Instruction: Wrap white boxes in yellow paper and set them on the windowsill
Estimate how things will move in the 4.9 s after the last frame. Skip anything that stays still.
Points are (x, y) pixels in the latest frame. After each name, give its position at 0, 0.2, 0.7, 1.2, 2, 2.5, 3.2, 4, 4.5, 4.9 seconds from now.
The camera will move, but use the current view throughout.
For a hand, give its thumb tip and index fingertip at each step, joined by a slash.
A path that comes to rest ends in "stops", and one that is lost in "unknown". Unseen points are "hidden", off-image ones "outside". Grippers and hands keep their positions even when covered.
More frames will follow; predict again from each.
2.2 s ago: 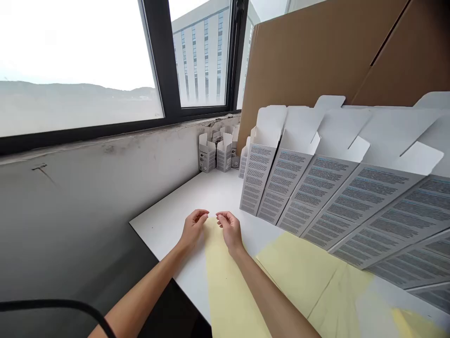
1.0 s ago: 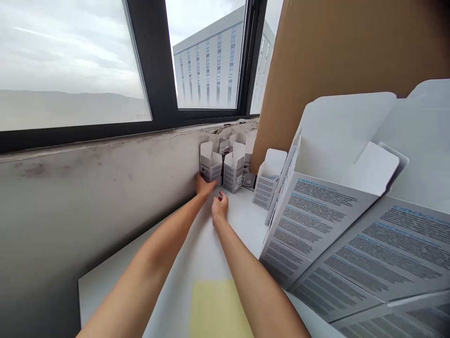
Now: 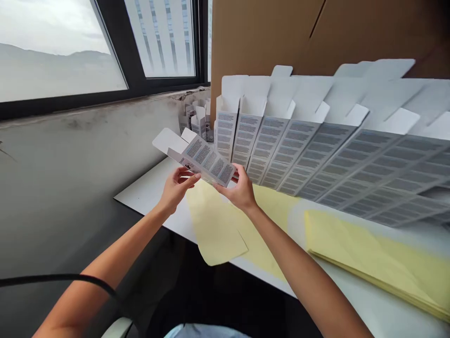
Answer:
white printed carton: (202, 159) (234, 184) (253, 202) (244, 203) stops
glossy yellow sheet: (376, 253) (376, 253) (376, 253) (394, 264) (342, 264) (362, 272) (350, 259) (336, 259) stops
left hand: (199, 175)/(192, 170) (216, 203)/(209, 198) (274, 221)/(272, 219) (318, 261)/(313, 262) (295, 247)/(281, 228) (299, 256)/(280, 221) (368, 242)/(363, 243) (361, 240)/(369, 246) (358, 239)/(369, 245) (358, 238)/(372, 245)
right hand: (215, 185)/(229, 166) (243, 209)/(256, 192) (263, 225)/(274, 208) (342, 265)/(339, 248) (403, 320)/(398, 328) (426, 313)/(424, 310) outside (391, 248)/(379, 249) (395, 245)/(383, 246) (392, 244)/(383, 244)

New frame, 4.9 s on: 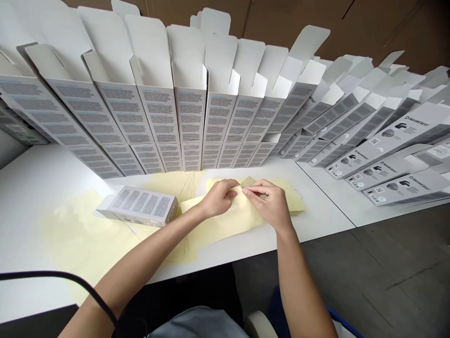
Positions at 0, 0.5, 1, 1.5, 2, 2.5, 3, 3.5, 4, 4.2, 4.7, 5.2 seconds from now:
glossy yellow sheet: (228, 214) (227, 213) (229, 213) (234, 207) (238, 202) stops
left hand: (231, 193)/(239, 194) (231, 193)/(237, 194) (232, 192)/(240, 192) (234, 190)/(235, 180) (174, 215)/(164, 196) (168, 217)/(164, 200) stops
right hand: (244, 190)/(242, 192) (243, 190)/(243, 188) (247, 187)/(247, 189) (261, 182)/(261, 183) (209, 190)/(208, 189) (178, 203)/(174, 204) (171, 209)/(164, 211) (168, 217)/(164, 220) (170, 217)/(164, 218) (168, 221)/(162, 218) (168, 214)/(163, 208) (171, 211)/(166, 205)

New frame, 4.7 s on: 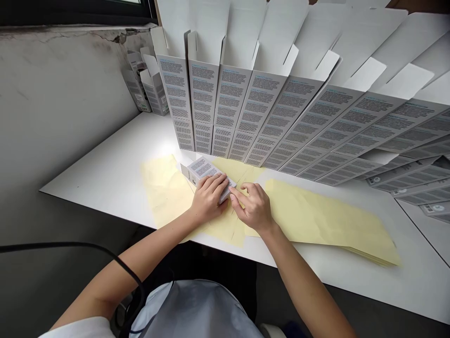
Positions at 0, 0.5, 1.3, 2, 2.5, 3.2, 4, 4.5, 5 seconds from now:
left hand: (229, 196)/(230, 181) (227, 197)/(230, 182) (228, 196)/(230, 183) (227, 197)/(231, 182) (228, 198)/(231, 182) (228, 198)/(230, 182) (227, 197)/(228, 182) (227, 202)/(230, 181) (208, 179)/(179, 166)
right hand: (233, 196)/(229, 188) (237, 194)/(232, 187) (228, 191)/(225, 185) (232, 188)/(225, 184) (230, 190)/(227, 185) (227, 189)/(228, 187) (229, 190)/(226, 188) (228, 181)/(223, 182) (233, 182)/(228, 188)

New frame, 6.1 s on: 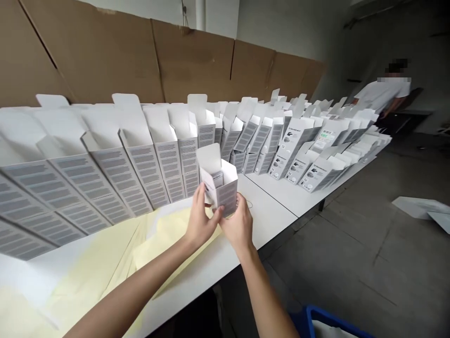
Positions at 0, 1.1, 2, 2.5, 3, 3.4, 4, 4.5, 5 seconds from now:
white printed carton: (220, 185) (220, 171) stops
glossy yellow sheet: (172, 242) (172, 242) (169, 252) (156, 242) (138, 250) (141, 248) (133, 273) (140, 272) (145, 269)
left hand: (221, 206)/(206, 180) (208, 189)/(210, 186) (121, 260)/(128, 247) (113, 250)/(117, 238) (134, 232)/(146, 221) (138, 231)/(140, 217) (155, 252)/(160, 254) (163, 250)/(161, 257) (168, 248)/(171, 250)
right hand: (218, 207)/(234, 193) (217, 185)/(225, 174) (192, 260)/(197, 250) (171, 261)/(175, 255) (166, 256)/(169, 254) (167, 250)/(167, 251) (164, 254)/(159, 259) (169, 254)/(166, 257) (172, 254)/(171, 258)

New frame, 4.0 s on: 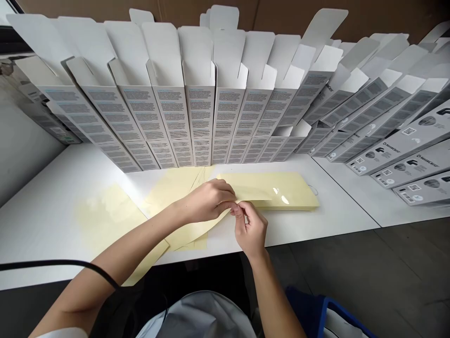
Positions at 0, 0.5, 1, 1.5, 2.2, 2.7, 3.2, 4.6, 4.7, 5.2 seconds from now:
white printed carton: hidden hidden hidden hidden hidden hidden outside (57, 120) (59, 120) outside
glossy yellow sheet: (215, 213) (220, 215) (222, 213) (223, 208) (220, 215) (233, 199) stops
left hand: (236, 204)/(235, 207) (242, 204)/(235, 209) (247, 204)/(244, 207) (240, 186)/(241, 190) (240, 209)/(240, 208) (214, 208)/(216, 207) (115, 186)/(119, 186) unknown
right hand: (238, 207)/(234, 210) (243, 209)/(239, 211) (245, 211)/(243, 213) (253, 211)/(249, 213) (251, 201)/(250, 208) (225, 199)/(227, 205) (122, 174)/(131, 180) (95, 136)/(95, 138) (91, 139)/(92, 141) (62, 172)/(70, 173)

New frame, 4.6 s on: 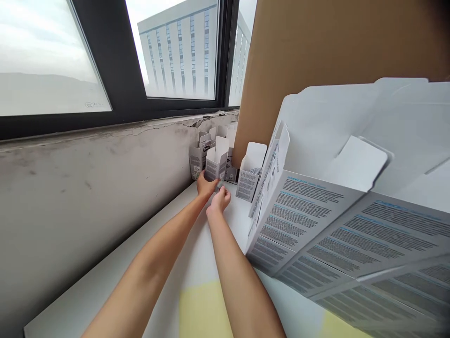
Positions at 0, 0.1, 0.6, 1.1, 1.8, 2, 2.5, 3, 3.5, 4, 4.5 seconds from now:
white printed carton: (214, 171) (213, 170) (177, 322) hidden hidden hidden hidden hidden hidden hidden hidden
right hand: (224, 187)/(221, 188) (223, 192)/(220, 193) (238, 329)/(227, 300) unknown

